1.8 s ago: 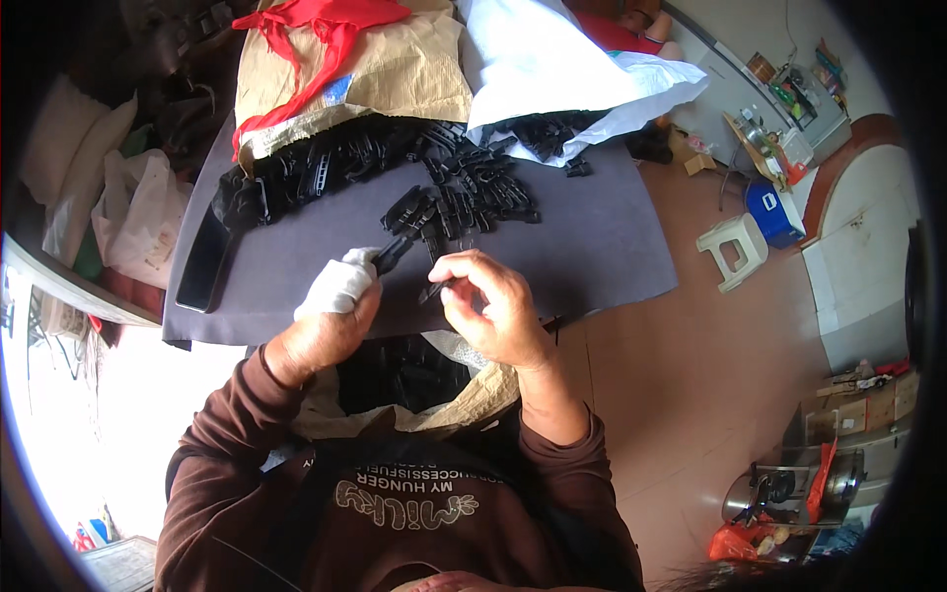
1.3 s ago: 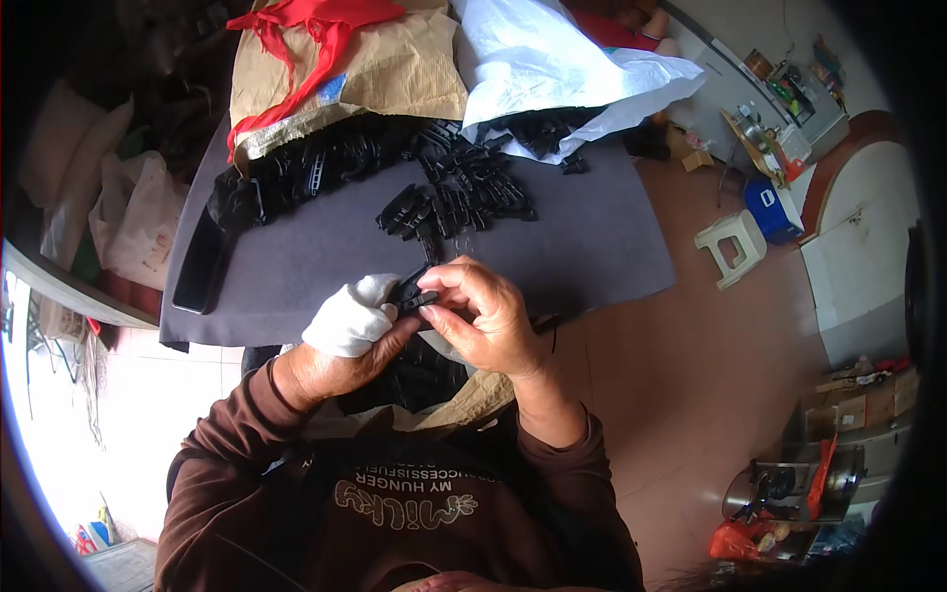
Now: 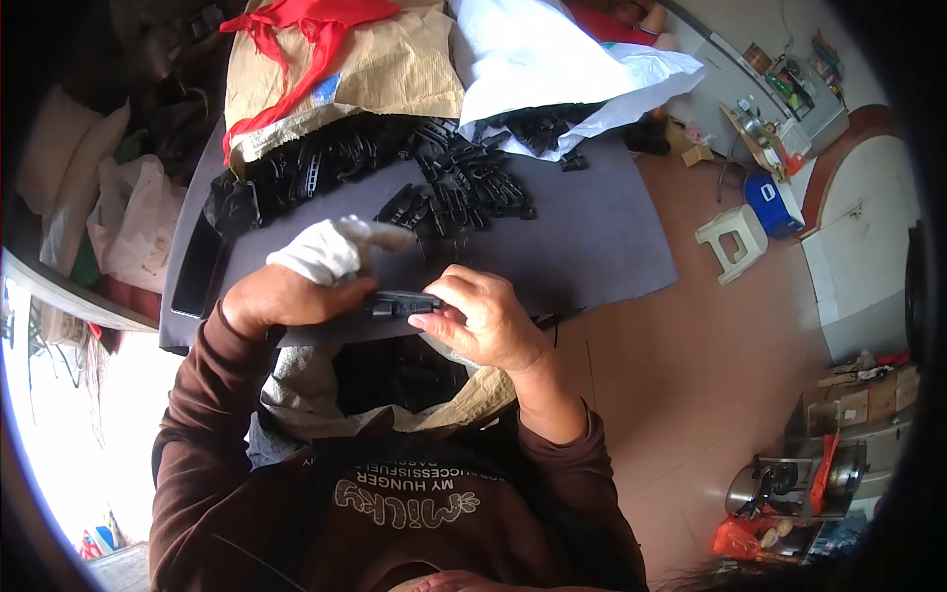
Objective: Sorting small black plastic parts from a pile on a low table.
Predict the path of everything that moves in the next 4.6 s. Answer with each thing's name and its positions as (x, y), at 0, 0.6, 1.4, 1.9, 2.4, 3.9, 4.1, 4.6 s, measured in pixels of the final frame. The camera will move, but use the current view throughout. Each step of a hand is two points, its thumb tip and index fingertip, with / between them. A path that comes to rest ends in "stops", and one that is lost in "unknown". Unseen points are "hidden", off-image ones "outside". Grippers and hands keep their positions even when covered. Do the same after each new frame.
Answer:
long black plastic part: hidden hidden hidden (389, 204) (380, 216) (405, 326) (408, 331) hidden
small black plastic clip: hidden (427, 244) (427, 244) (443, 245) (459, 246) hidden hidden hidden
left hand: (363, 291)/(394, 260) (400, 330)/(411, 290) (375, 317)/(388, 290) (375, 234)/(366, 222) (366, 239)/(367, 235) (408, 350)/(396, 353) (417, 353)/(394, 356) (275, 210)/(279, 208)
right hand: (411, 318)/(433, 302) (411, 327)/(429, 301) (390, 319)/(410, 331) (421, 263)/(432, 240) (470, 254)/(473, 237) (421, 291)/(428, 306) (418, 289)/(430, 309) (415, 286)/(422, 281)

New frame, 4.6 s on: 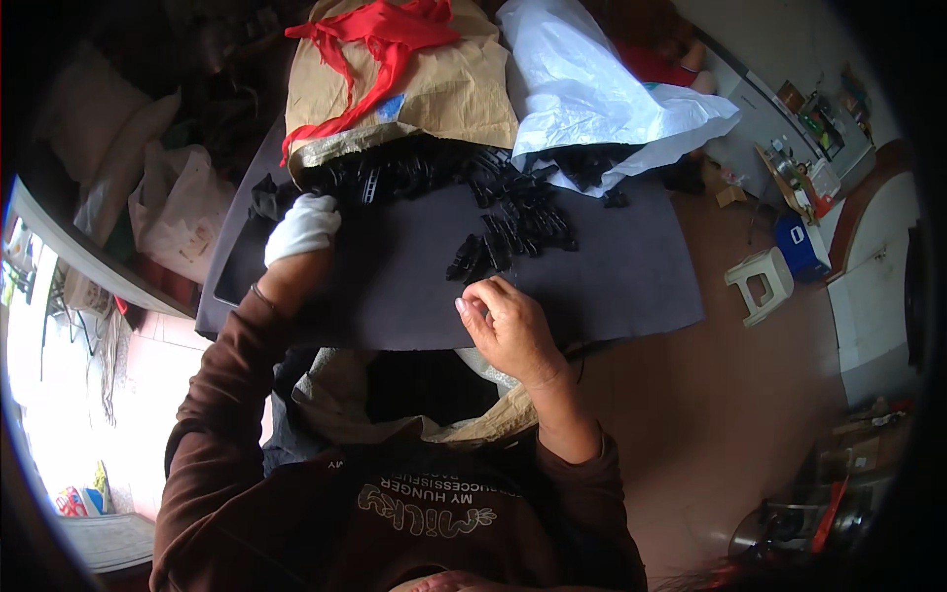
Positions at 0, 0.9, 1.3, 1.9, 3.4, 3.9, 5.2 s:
long black plastic part: hidden (377, 250) (390, 246) (373, 269) (452, 336) hidden hidden
long black plastic part: hidden hidden hidden (326, 228) (326, 228) (337, 235) (459, 349)
left hand: (329, 215)/(332, 214) (350, 274)/(382, 260) (363, 250)/(391, 240) (376, 269)/(380, 256) (447, 358)/(437, 361) (345, 253)/(330, 242) (455, 371)/(447, 369)
right hand: (461, 303)/(468, 300) (499, 289)/(485, 263) (473, 295)/(463, 277) (461, 301)/(457, 279) (452, 315)/(463, 317) (475, 291)/(485, 264) (468, 315)/(475, 328)

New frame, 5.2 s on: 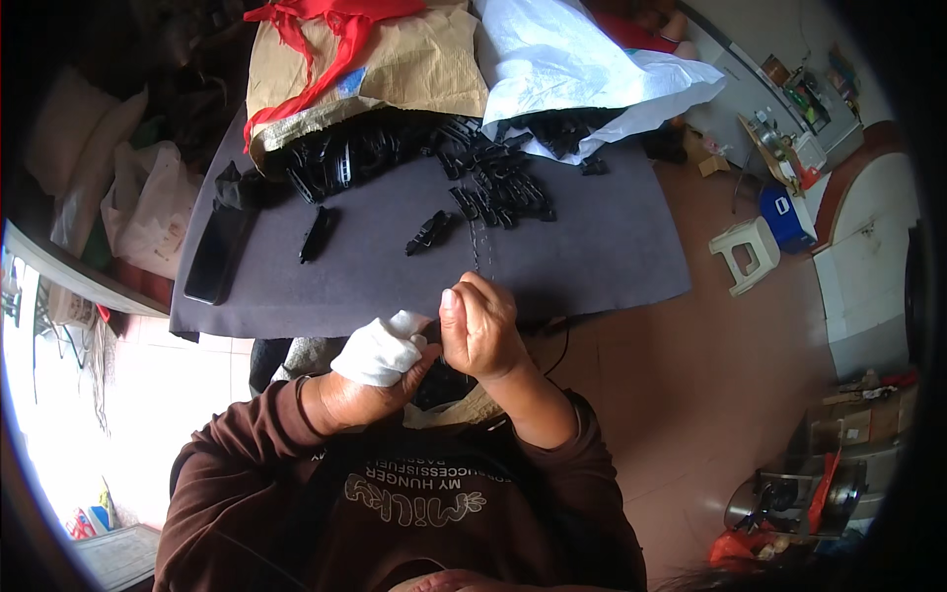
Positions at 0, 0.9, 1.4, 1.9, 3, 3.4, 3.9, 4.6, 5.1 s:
long black plastic part: (317, 234) (329, 233) (380, 252) (383, 256) (419, 325) (406, 303) hidden hidden hidden
handful of black plastic parts: hidden hidden hidden hidden hidden (348, 153) (355, 138) (382, 166) (396, 186)
left hand: (431, 354)/(422, 352) (324, 247)/(332, 244) (368, 279)/(374, 257) (367, 280)/(372, 265) (424, 351)/(419, 349) (390, 315)/(386, 314) (374, 132)/(347, 129) (398, 216)/(400, 193) (395, 205)/(412, 186)
right hand: (440, 294)/(448, 308) (444, 258)/(443, 232) (447, 267)/(449, 250) (434, 288)/(431, 260) (428, 283)/(440, 298) (403, 322)/(420, 301) (501, 226)/(513, 203) (481, 243)/(482, 214) (498, 251)/(504, 229)

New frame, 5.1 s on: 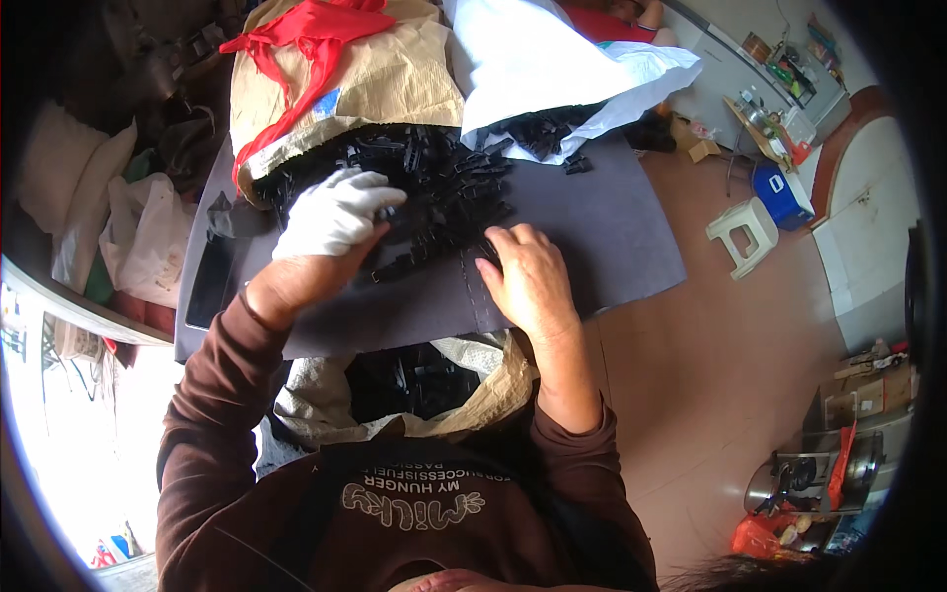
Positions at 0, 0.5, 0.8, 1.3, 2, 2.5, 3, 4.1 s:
handful of black plastic parts: (373, 207) (335, 217) stops
long black plastic part: hidden (322, 247) (344, 289) (390, 303) (415, 351) hidden hidden hidden
small black plastic clip: hidden (474, 255) (446, 273) (399, 322) hidden hidden hidden hidden
long black plastic part: hidden hidden hidden hidden hidden hidden (344, 255) (400, 314)
left hand: (381, 223)/(395, 202) (323, 275)/(335, 232) (350, 316)/(353, 297) (396, 350)/(390, 332) (422, 373)/(427, 356) (322, 287)/(339, 263) (337, 258)/(347, 241) (395, 342)/(393, 338)
right hand: (488, 259)/(493, 237) (484, 263)/(484, 237) (444, 286)/(436, 254) (405, 331)/(399, 310) (414, 311)/(427, 324) (398, 330)/(408, 300) (415, 291)/(421, 280) (407, 299)/(423, 298)

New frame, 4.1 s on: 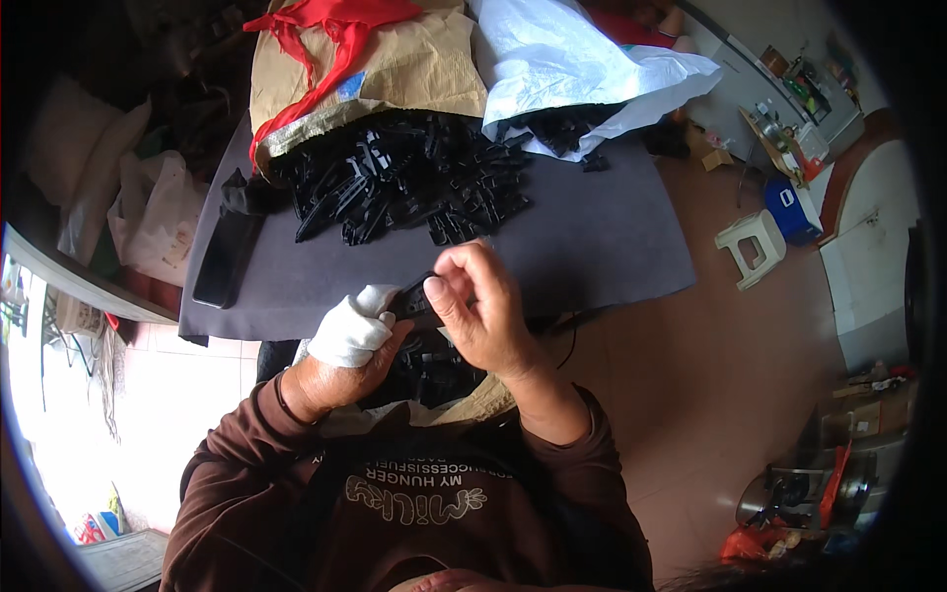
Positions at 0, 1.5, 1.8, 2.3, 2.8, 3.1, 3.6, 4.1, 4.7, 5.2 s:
long black plastic part: (315, 219) (319, 260) (354, 258) (403, 276) (421, 327) (408, 306) hidden hidden hidden hidden
small black plastic clip: hidden (472, 245) (458, 260) (413, 294) hidden hidden hidden hidden hidden hidden
long black plastic part: hidden hidden hidden hidden hidden hidden (358, 218) (333, 272) (406, 288) (419, 314)
small black plastic clip: hidden hidden hidden hidden hidden hidden (454, 241) (433, 259) (412, 298) hidden
left hand: (406, 326)/(404, 322) (303, 267)/(319, 236) (339, 280)/(344, 261) (402, 317)/(395, 312) (423, 352)/(422, 346) (408, 331)/(395, 329) (355, 229)/(359, 222) (328, 258)/(334, 245) (400, 322)/(394, 318) (420, 338)/(410, 333)
right hand: (422, 282)/(437, 282) (465, 253)/(462, 226) (449, 266)/(444, 245) (417, 304)/(408, 287) (428, 287)/(439, 301) (413, 304)/(424, 301) (460, 257)/(460, 239) (444, 264)/(451, 256) (411, 289)/(424, 285) (419, 284)/(430, 293)

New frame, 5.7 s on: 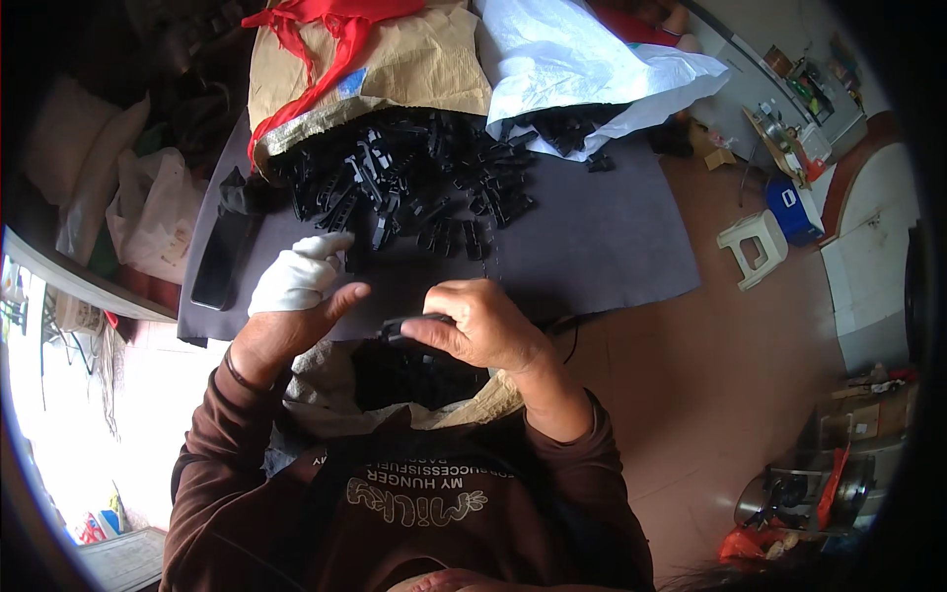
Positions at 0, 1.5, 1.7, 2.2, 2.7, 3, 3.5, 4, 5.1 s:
long black plastic part: (357, 243) (415, 298) (416, 295) (431, 324) hidden hidden hidden hidden hidden
long black plastic part: hidden (388, 226) (388, 226) (388, 226) (392, 223) (394, 221) (391, 250) (420, 272) (423, 291)
small black plastic clip: hidden hidden hidden hidden hidden (453, 265) (430, 274) (418, 291) (429, 296)
left hand: (370, 297)/(345, 274) (403, 323)/(405, 304) (408, 325)/(402, 320) (431, 345)/(436, 326) (372, 230)/(387, 210) (384, 249)/(392, 234) (379, 267)/(380, 261) (409, 309)/(400, 295) (415, 320)/(416, 297)
right hand: (410, 321)/(433, 311) (436, 270)/(447, 270) (429, 277)/(441, 270) (437, 289)/(445, 300) (451, 256)/(446, 229) (462, 266)/(452, 246) (445, 279)/(449, 265) (423, 291)/(436, 290) (428, 309)/(436, 286)

